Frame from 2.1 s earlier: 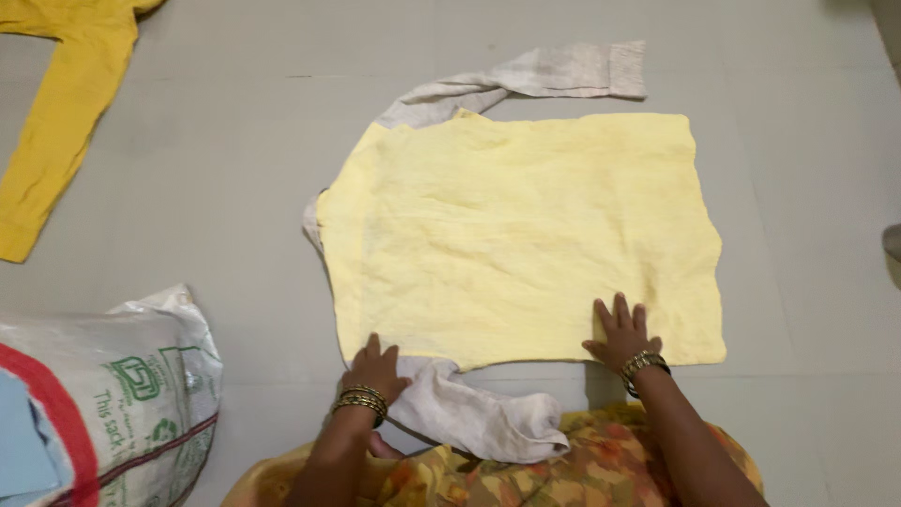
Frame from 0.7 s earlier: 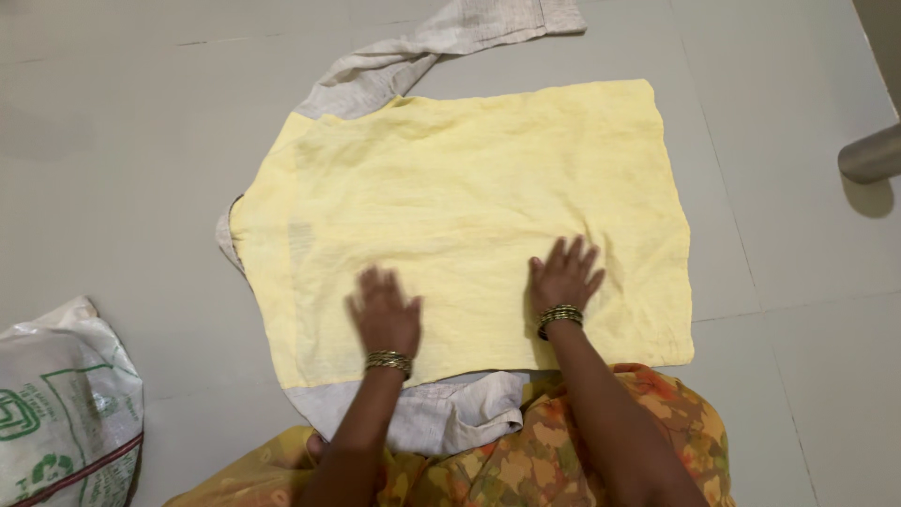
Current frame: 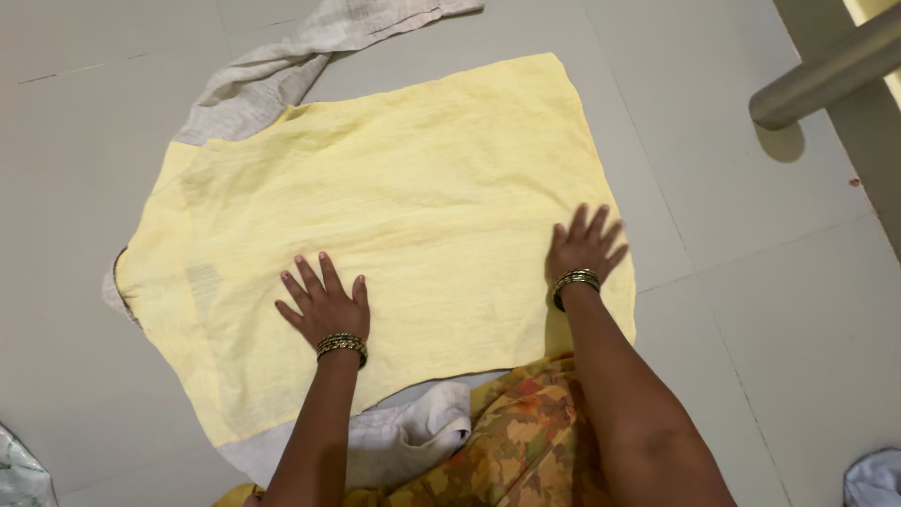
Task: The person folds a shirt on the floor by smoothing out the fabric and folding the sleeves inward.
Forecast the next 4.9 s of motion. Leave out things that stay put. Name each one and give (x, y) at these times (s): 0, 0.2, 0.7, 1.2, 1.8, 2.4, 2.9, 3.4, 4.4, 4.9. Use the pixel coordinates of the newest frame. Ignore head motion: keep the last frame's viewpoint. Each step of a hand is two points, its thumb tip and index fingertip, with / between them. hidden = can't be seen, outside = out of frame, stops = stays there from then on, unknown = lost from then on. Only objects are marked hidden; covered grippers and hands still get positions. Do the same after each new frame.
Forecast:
pale yellow shirt with grey sleeves: (383, 242) (383, 242) (405, 234) (409, 228) (421, 253) (408, 255) (395, 252) (399, 237) stops
left hand: (361, 276)/(319, 251) (444, 310)/(432, 268) (437, 331)/(421, 290) (430, 333)/(408, 295) (373, 273)/(341, 238) (214, 161)/(193, 153) (159, 143)/(151, 131) (399, 250)/(388, 221) (326, 170)/(304, 155) (310, 164)/(259, 130)
right hand: (551, 226)/(575, 201) (515, 235)/(534, 204) (637, 301)/(654, 314) (634, 316)/(651, 311) (436, 278)/(432, 237) (435, 284)/(431, 247) (433, 285)/(429, 250) (397, 235)/(390, 210) (445, 142)/(459, 115) (461, 108)/(474, 76)

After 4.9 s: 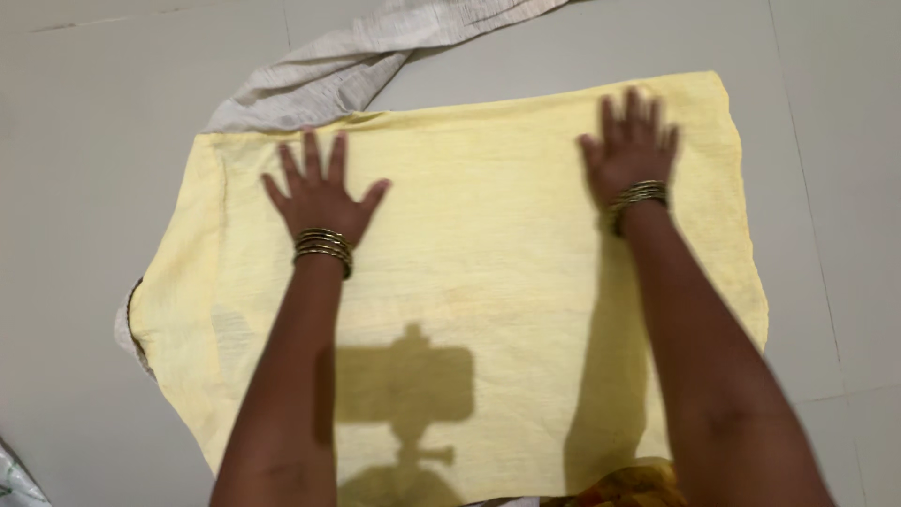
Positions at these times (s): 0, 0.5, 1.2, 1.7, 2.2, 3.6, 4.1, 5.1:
left hand: (389, 182)/(337, 132) (463, 277)/(452, 238) (416, 359)/(385, 317) (402, 392)/(361, 349) (325, 413)/(252, 389) (474, 369)/(462, 333) (473, 357)/(436, 313) (537, 395)/(526, 342)
right hand: (581, 139)/(606, 99) (498, 270)/(502, 235) (519, 330)/(540, 294) (488, 381)/(506, 334) (511, 459)/(546, 373) (539, 383)/(548, 338) (606, 344)/(629, 303) (719, 414)/(752, 431)

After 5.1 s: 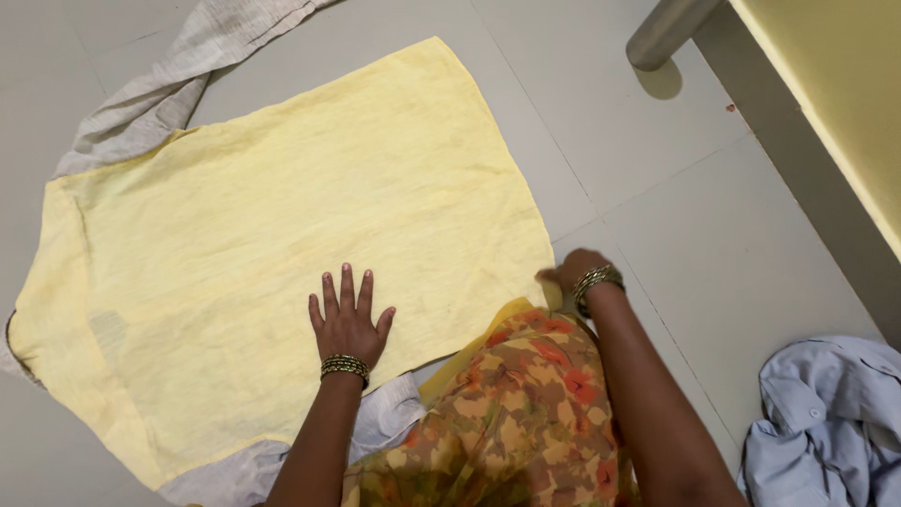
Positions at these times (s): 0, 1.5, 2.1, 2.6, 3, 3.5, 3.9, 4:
pale yellow shirt with grey sleeves: (293, 256) (275, 273) stops
left hand: (392, 309)/(368, 272) (274, 308)/(235, 288) (304, 279)/(279, 252) (260, 279)/(229, 259) (281, 252)/(255, 225) (280, 235)/(263, 207) (217, 236)/(172, 217) (197, 237)/(147, 223)
right hand: (537, 272)/(566, 276) (423, 249)/(442, 216) (333, 260)/(334, 226) (371, 226)/(382, 193) (309, 237)/(311, 203) (312, 217)/(301, 189) (336, 179)/(346, 149) (350, 167)/(363, 137)

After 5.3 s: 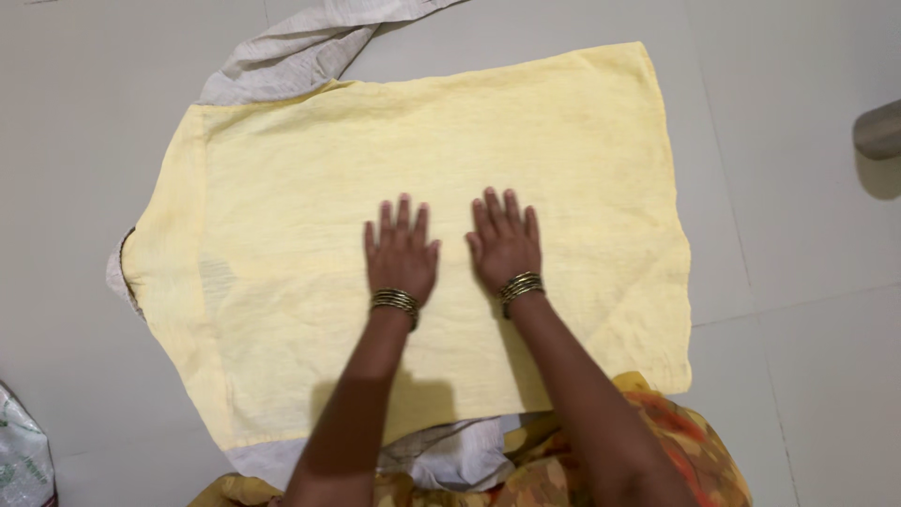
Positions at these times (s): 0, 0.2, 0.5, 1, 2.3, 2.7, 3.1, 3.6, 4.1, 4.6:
pale yellow shirt with grey sleeves: (420, 245) (420, 245) (420, 245) (420, 245) (482, 249) (434, 238) stops
left hand: (435, 242)/(420, 204) (383, 243)/(358, 208) (359, 255)/(327, 222) (379, 318)/(334, 281) (428, 444)/(420, 430) (341, 380)/(327, 365) (402, 321)/(403, 308) (404, 304)/(380, 270) (462, 287)/(454, 251) (360, 249)/(320, 222)
right hand: (474, 233)/(482, 198) (563, 224)/(581, 192) (635, 243)/(671, 221) (590, 288)/(618, 253) (695, 339)/(720, 335) (534, 324)/(534, 304) (461, 311)/(459, 292) (495, 293)/(511, 255) (470, 281)/(468, 246) (595, 238)/(624, 213)

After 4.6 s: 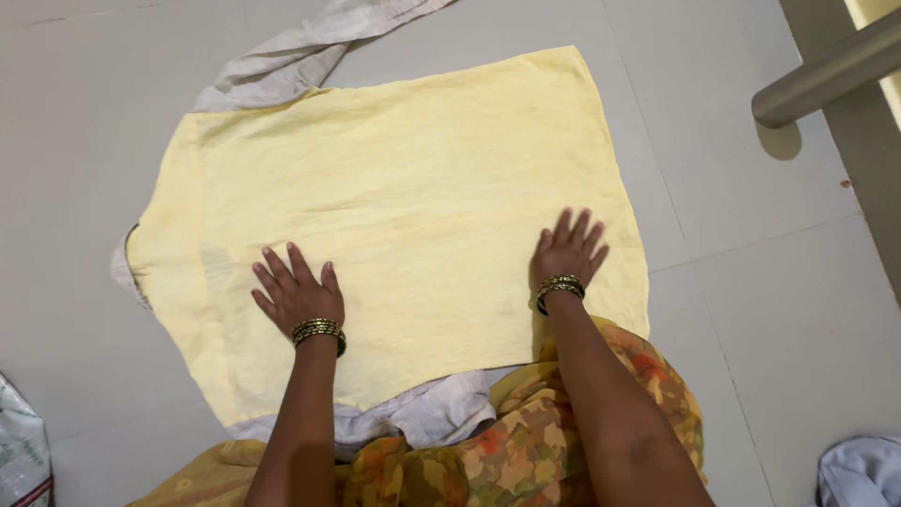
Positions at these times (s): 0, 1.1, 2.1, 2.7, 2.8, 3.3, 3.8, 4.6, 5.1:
pale yellow shirt with grey sleeves: (394, 231) (394, 231) (394, 231) (394, 231) (394, 231) (432, 229) (440, 244) (431, 222) (402, 236)
left hand: (332, 264)/(291, 242) (391, 215)/(386, 187) (260, 182)/(216, 149) (278, 282)/(237, 244) (264, 316)/(209, 278) (242, 365)/(212, 355) (410, 419)/(409, 385) (175, 362)/(178, 349) (334, 426)/(358, 390)
right hand: (541, 231)/(562, 207) (423, 206)/(419, 180) (444, 136)/(455, 101) (594, 254)/(617, 226) (607, 274)/(643, 248) (603, 298)/(630, 299) (610, 296)/(638, 280) (637, 263)/(649, 254) (617, 269)/(640, 260)

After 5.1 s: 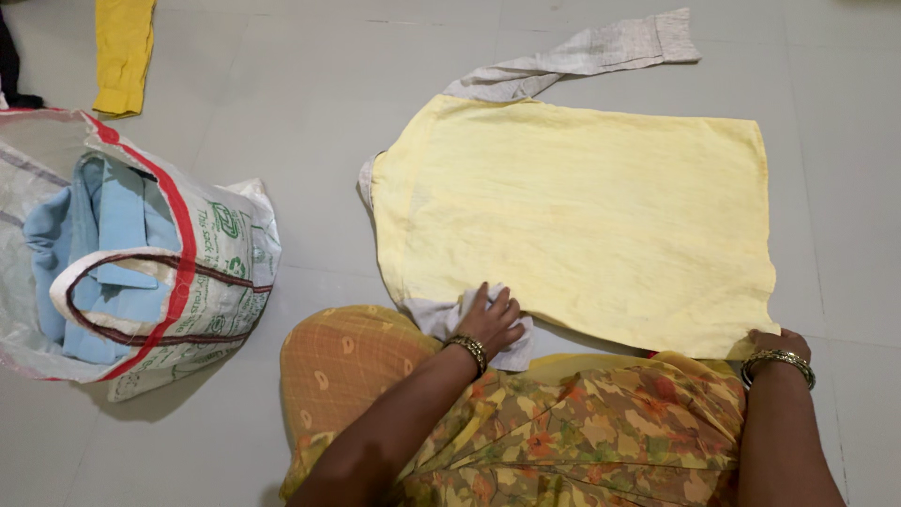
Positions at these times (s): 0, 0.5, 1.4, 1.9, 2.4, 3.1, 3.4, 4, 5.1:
pale yellow shirt with grey sleeves: (572, 223) (569, 220) (562, 217) (570, 215) (565, 195) (566, 195) (555, 201) (552, 198) (555, 212)
left hand: (484, 331)/(506, 318) (393, 250)/(396, 246) (426, 286)/(411, 289) (420, 280)/(408, 277) (423, 210)/(418, 202) (421, 273)/(397, 249) (415, 264)/(393, 283) (386, 240)/(362, 237) (383, 206)/(387, 199)
right hand: (744, 326)/(771, 329) (742, 331)/(771, 333) (742, 333)/(771, 334) (777, 316)/(799, 312) (764, 258)/(775, 247) (766, 282)/(779, 280) (759, 285)/(766, 287) (746, 296)/(753, 302) (717, 262)/(732, 266)

